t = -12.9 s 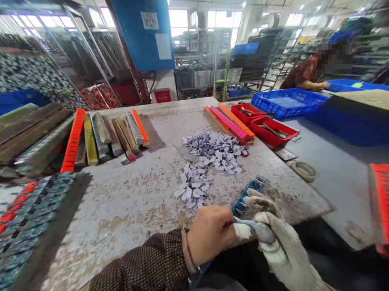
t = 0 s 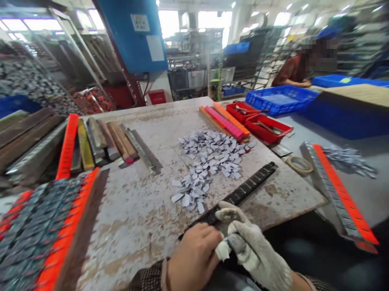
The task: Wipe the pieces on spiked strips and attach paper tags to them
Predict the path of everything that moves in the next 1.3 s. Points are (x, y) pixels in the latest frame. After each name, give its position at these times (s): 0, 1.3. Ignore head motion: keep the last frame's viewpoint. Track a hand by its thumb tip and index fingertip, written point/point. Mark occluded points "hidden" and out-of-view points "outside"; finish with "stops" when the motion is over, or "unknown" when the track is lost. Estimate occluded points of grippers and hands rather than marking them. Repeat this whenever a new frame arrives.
small white paper tag: (226, 238) (214, 233)
left hand: (223, 244)/(216, 251) (206, 249)/(200, 233)
right hand: (235, 224)/(225, 212) (219, 229)/(221, 231)

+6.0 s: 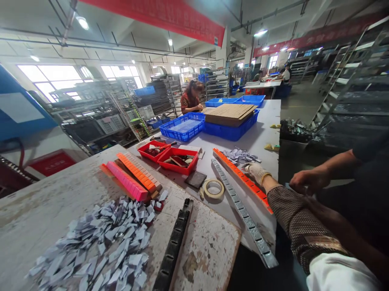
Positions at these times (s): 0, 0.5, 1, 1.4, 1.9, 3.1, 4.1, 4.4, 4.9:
black slotted strip: (173, 250) (173, 250) (173, 250) (173, 250) (186, 290) outside hidden hidden outside

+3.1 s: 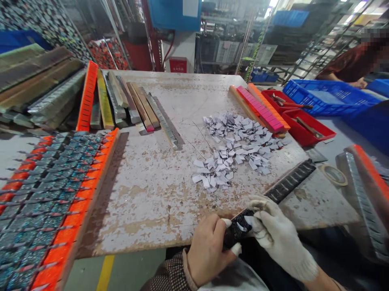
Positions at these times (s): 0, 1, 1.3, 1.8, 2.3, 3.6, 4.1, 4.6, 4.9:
black slotted strip: (272, 196) (283, 202) (283, 202) (273, 194) (273, 193) (318, 201) stops
small white paper tag: (249, 220) (302, 263) (273, 241) (248, 222) (245, 223) (255, 227) stops
small white paper tag: hidden hidden hidden hidden hidden (259, 187) (260, 203) (289, 253) (273, 235)
left hand: (237, 247)/(231, 228) (294, 262)/(255, 262) (275, 266)/(256, 273) (237, 248)/(229, 229) (233, 243)/(227, 228) (250, 196)/(256, 194) (264, 216)/(251, 221) (312, 277)/(266, 271) (290, 268)/(261, 273)
right hand: (255, 216)/(255, 220) (278, 244)/(271, 232) (260, 236)/(255, 218) (250, 218)/(248, 217) (249, 218)/(248, 220) (262, 186)/(254, 189) (278, 205)/(270, 210) (295, 244)/(281, 223) (280, 234)/(266, 213)

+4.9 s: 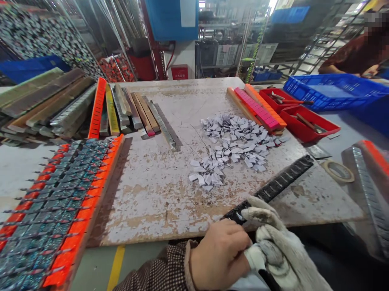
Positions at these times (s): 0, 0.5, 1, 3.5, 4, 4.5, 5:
black slotted strip: (265, 194) (266, 189) (256, 194) hidden hidden (259, 194) (255, 190)
small white paper tag: (257, 226) (248, 211) (235, 216) hidden hidden (237, 216) (237, 216)
small white paper tag: hidden hidden hidden hidden (308, 197) (250, 209) (243, 211)
left hand: (264, 253)/(242, 260) (234, 238)/(228, 219) (213, 178)/(214, 174) unknown
right hand: (263, 226)/(251, 206) (248, 206)/(248, 207) (236, 216)/(240, 218) (267, 213)/(263, 221) (309, 199)/(297, 193) (256, 207)/(256, 211) (243, 206)/(241, 206)

